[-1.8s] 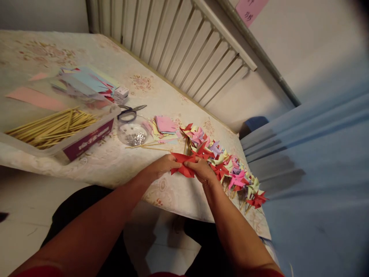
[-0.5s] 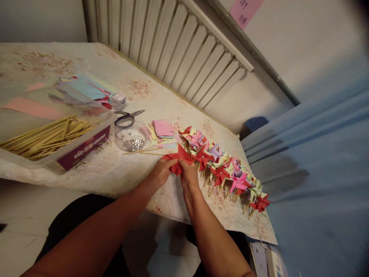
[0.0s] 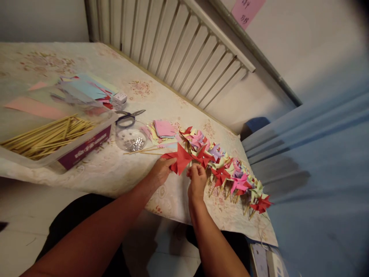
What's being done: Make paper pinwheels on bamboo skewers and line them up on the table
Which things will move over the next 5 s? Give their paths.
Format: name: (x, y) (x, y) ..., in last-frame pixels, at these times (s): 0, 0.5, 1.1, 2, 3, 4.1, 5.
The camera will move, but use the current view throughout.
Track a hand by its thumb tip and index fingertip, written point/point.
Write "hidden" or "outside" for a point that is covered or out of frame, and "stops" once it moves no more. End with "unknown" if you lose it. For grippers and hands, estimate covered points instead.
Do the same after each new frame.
right hand: (193, 165)/(192, 166) (183, 169)/(181, 168) (183, 163)/(182, 168) stops

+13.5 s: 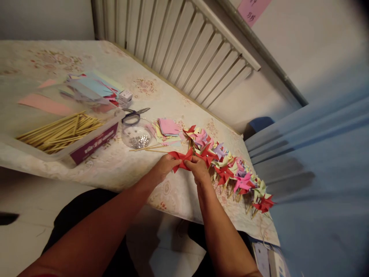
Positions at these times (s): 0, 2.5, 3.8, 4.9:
red paper pinwheel: (182, 160) (170, 159) (179, 154) (182, 153)
left hand: (184, 162)/(185, 160) (177, 160)/(176, 159) (180, 154)/(176, 153) (182, 154)/(179, 156)
right hand: (184, 160)/(187, 164) (146, 126)/(143, 127) (184, 183)/(182, 186) (196, 174)/(194, 176)

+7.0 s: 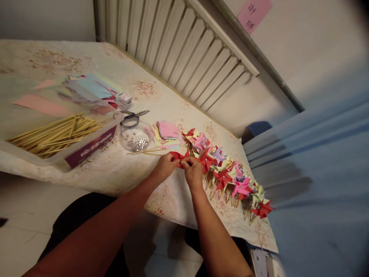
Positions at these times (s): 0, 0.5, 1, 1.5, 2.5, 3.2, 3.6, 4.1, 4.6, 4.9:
red paper pinwheel: (181, 159) (180, 160) (180, 159) (181, 160) (182, 163) (178, 167) (172, 184) (164, 190) (166, 200) (166, 202)
left hand: (179, 161)/(177, 162) (177, 161)/(176, 163) (176, 161)/(175, 163) (180, 161)/(178, 161) (180, 164)/(181, 163) (181, 167)/(180, 164) (174, 184)/(174, 179) (168, 191)/(166, 185) (170, 200)/(168, 194) (170, 202)/(169, 195)

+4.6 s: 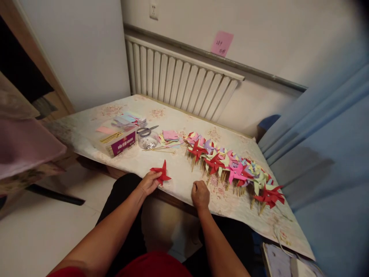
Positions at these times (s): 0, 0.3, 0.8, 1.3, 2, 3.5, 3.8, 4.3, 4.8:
bamboo skewer: (163, 152) (163, 152) (163, 152) (163, 152) (163, 152) (164, 158) (174, 165) (200, 182) (191, 182)
right hand: (196, 185)/(193, 186) (196, 187)/(193, 188) (196, 187)/(193, 188) (196, 187)/(193, 189) (195, 187)/(192, 188) (172, 159)/(169, 162) (178, 169)/(176, 170) (204, 183)/(204, 183) (191, 176)/(189, 179)

